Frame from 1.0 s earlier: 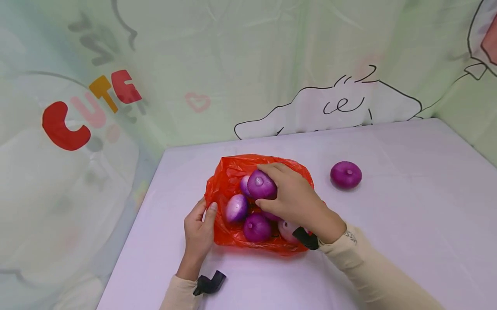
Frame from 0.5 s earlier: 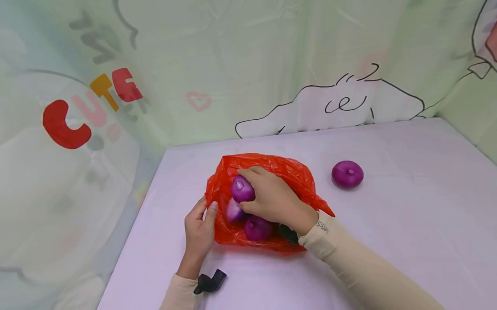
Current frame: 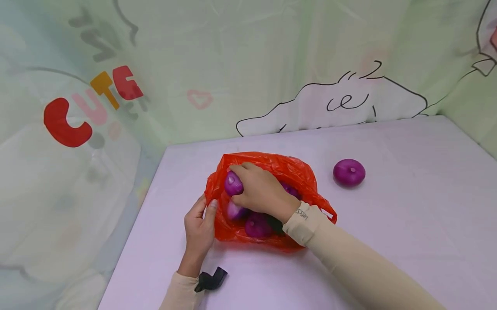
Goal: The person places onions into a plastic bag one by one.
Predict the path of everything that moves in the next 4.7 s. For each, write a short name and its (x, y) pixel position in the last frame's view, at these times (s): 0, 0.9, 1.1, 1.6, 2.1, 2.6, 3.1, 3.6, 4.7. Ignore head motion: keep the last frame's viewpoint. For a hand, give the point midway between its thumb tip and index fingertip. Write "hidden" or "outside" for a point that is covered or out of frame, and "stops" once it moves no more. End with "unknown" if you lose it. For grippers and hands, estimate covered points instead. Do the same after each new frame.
right hand: (243, 182) (238, 183) (239, 183) (242, 183) (267, 171) (319, 151) (349, 154) (350, 163) (349, 170)

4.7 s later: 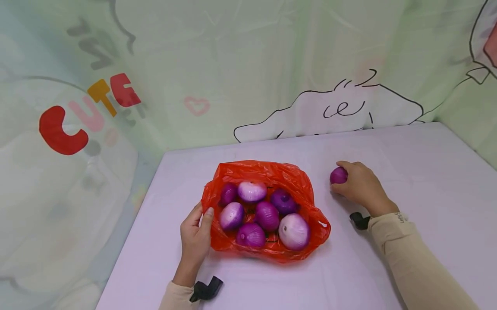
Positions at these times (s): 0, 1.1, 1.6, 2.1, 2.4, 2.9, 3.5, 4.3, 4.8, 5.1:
purple onion: (340, 177) (332, 164) (325, 163) (315, 168) (309, 169) (296, 173) (273, 186) (252, 199) (247, 199) (245, 200)
right hand: (346, 176) (335, 161) (328, 160) (317, 164) (310, 165) (295, 169) (276, 181) (255, 199) (251, 199) (250, 200)

